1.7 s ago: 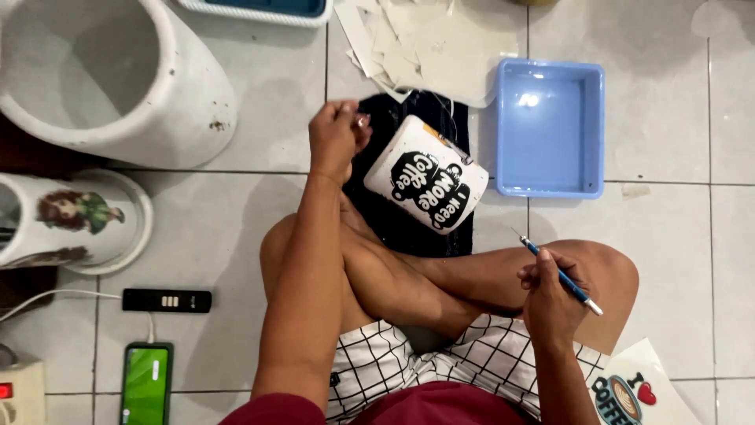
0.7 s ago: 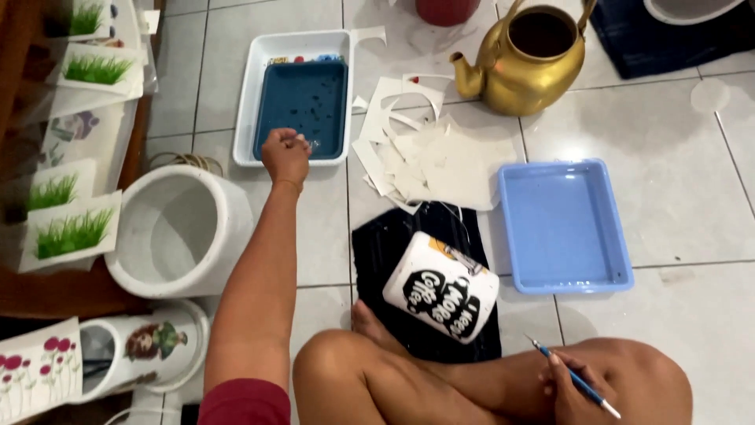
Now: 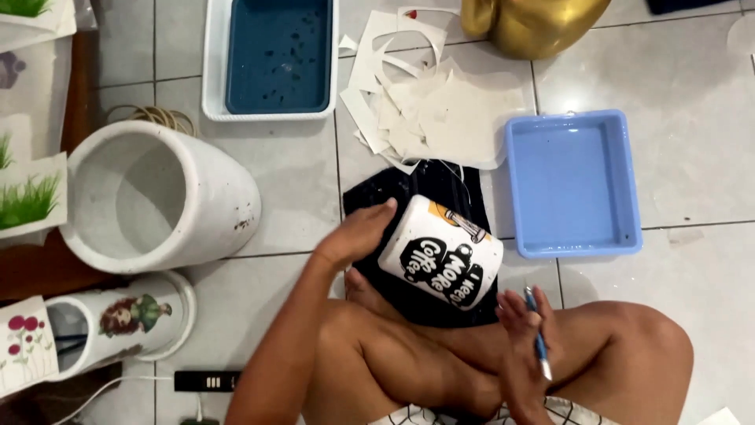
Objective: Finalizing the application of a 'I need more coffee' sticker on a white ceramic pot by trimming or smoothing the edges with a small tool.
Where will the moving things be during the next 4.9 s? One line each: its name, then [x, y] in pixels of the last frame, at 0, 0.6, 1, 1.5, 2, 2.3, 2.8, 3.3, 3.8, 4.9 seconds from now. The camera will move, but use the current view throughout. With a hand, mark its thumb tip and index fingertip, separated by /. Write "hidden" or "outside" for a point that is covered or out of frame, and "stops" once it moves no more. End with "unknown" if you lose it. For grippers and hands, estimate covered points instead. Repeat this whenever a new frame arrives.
white ceramic pot with 'I need more coffee' sticker: [441, 253] [449, 250] [447, 249] [451, 248] [454, 251] [453, 251] [451, 245] [451, 245] [451, 245] [444, 234]
blue craft knife: [537, 333] [533, 258] [553, 242] [532, 240] [548, 243] [549, 245] [560, 276] [544, 275] [613, 310] [540, 236]
left hand: [395, 201]/[392, 204] [382, 224]/[391, 228] [394, 229]/[395, 229] [411, 227]/[410, 229] [401, 233]/[401, 234] [394, 235]/[395, 236] [512, 289]/[521, 274] [429, 232]/[428, 241] [261, 62]/[231, 30] [377, 201]/[388, 208]
right hand: [536, 314]/[538, 290] [536, 243]/[533, 221] [550, 226]/[534, 212] [513, 226]/[501, 216] [522, 233]/[522, 219] [509, 241]/[520, 220] [513, 267]/[519, 244] [498, 261]/[499, 242] [583, 286]/[581, 280] [535, 217]/[523, 209]

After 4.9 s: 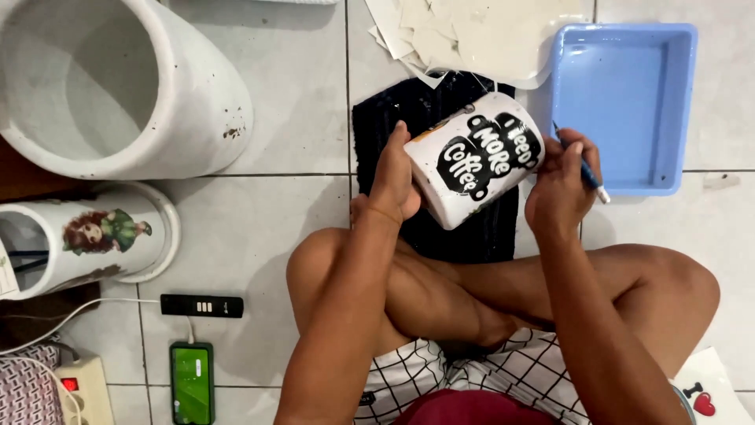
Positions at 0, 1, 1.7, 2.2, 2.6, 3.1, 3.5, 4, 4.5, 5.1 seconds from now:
blue craft knife: [583, 168] [522, 267] [508, 247] [504, 243] [503, 243] [501, 246] [502, 249] [504, 254] [508, 252] [510, 251]
left hand: [402, 111]/[408, 125] [451, 189]/[405, 148] [460, 205]/[405, 145] [457, 206]/[406, 143] [455, 204]/[405, 144] [454, 204]/[406, 143] [453, 203]/[405, 144] stops
right hand: [581, 145]/[568, 135] [496, 242]/[508, 221] [480, 218]/[487, 215] [477, 213]/[480, 211] [474, 214]/[479, 209] [476, 216]/[479, 212] [477, 222]/[481, 216] [478, 228]/[483, 221] stops

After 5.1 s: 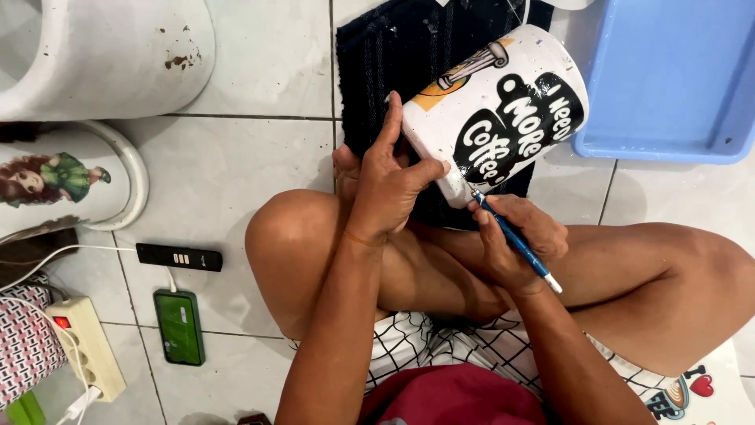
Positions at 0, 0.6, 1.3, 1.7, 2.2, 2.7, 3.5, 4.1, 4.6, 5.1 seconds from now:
blue craft knife: [513, 237] [521, 233] [540, 217] [537, 223] [538, 224] [544, 219] [540, 224] [543, 221] [550, 214] [556, 218]
right hand: [479, 207]/[487, 195] [483, 205]/[491, 192] [491, 199]/[497, 185] [492, 204]/[497, 188] [496, 199]/[497, 194] [499, 199]/[501, 193] [499, 198]/[499, 195] [504, 199]/[503, 195] [505, 196]/[507, 190] [514, 202]/[513, 194]

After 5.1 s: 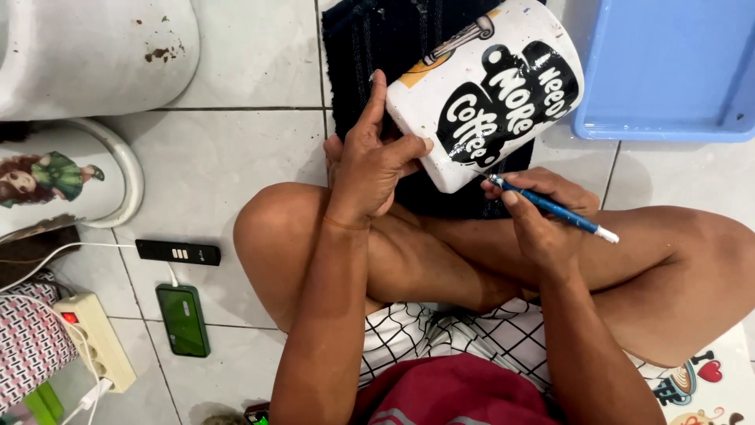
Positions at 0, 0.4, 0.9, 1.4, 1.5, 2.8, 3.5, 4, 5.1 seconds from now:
white ceramic pot with 'I need more coffee' sticker: [486, 93] [485, 93] [484, 94] [486, 94] [487, 94] [488, 96] [489, 96] [484, 100] [482, 110]
blue craft knife: [549, 205] [536, 206] [531, 211] [524, 213] [527, 215] [513, 214] [507, 220] [512, 237] [598, 279]
left hand: [428, 140]/[380, 76] [428, 140]/[379, 76] [427, 140]/[379, 75] [430, 140]/[379, 75] [429, 140]/[381, 76] [427, 140]/[382, 76] [421, 136]/[385, 76] [423, 139]/[372, 83] outside
right hand: [505, 189]/[504, 181] [492, 186]/[493, 181] [489, 192]/[488, 188] [482, 192]/[480, 188] [485, 195]/[482, 188] [472, 190]/[472, 186] [467, 188]/[467, 180] [474, 203]/[476, 193] [563, 243]/[574, 240]

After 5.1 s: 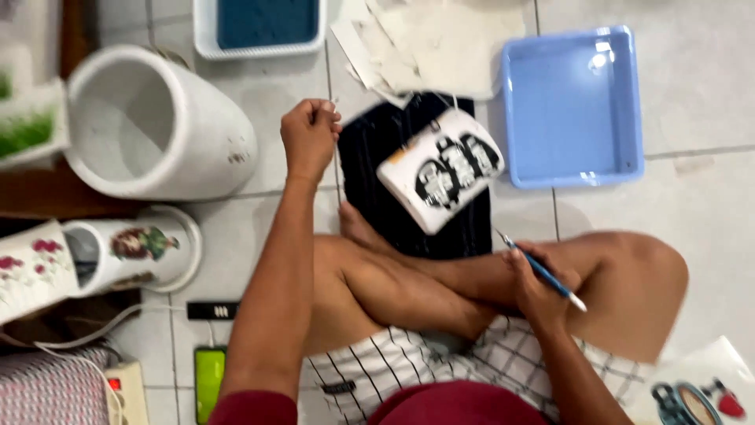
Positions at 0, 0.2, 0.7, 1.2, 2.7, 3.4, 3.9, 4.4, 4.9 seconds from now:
white ceramic pot with 'I need more coffee' sticker: [440, 170] [440, 170] [440, 170] [440, 170] [437, 158] [422, 154] [417, 158] [416, 158] [427, 155]
blue craft knife: [543, 272] [540, 273] [536, 252] [535, 255] [521, 208] [500, 221] [490, 194] [472, 183] [490, 181]
left hand: [326, 104]/[334, 110] [296, 48]/[301, 47] outside [291, 20]/[269, 46] [445, 219]/[364, 144] [451, 195]/[361, 178] [444, 199]/[357, 182] [446, 196]/[359, 178] [456, 198]/[369, 172]
right hand: [511, 248]/[518, 245] [515, 246]/[515, 243] [511, 228]/[512, 227] [517, 227]/[520, 218] [524, 178]/[524, 159] [488, 191]/[493, 176] [458, 173]/[486, 152] [435, 169]/[474, 143] [459, 170]/[486, 147]

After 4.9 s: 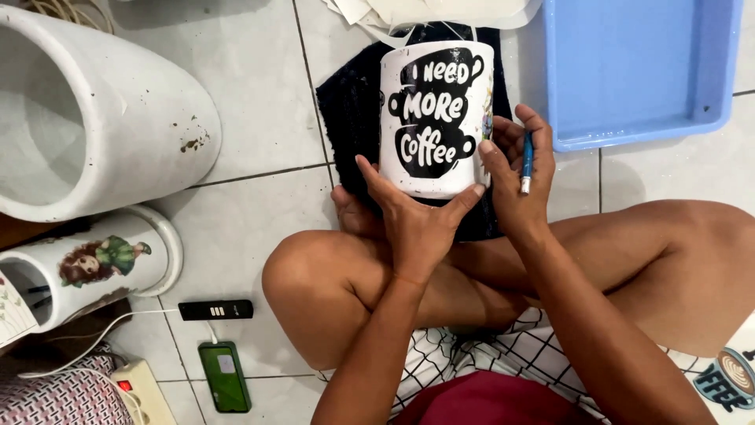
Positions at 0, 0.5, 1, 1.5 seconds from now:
white ceramic pot with 'I need more coffee' sticker: [436, 118] [441, 117] [449, 116] [465, 120]
blue craft knife: [527, 157] [539, 179] [547, 220] [549, 233]
left hand: [485, 192]/[363, 157] [494, 198]/[368, 162] [512, 198]/[377, 161] [543, 206]/[400, 169]
right hand: [484, 144]/[521, 107] [508, 159]/[542, 129] [525, 197]/[558, 168] [530, 211]/[560, 183]

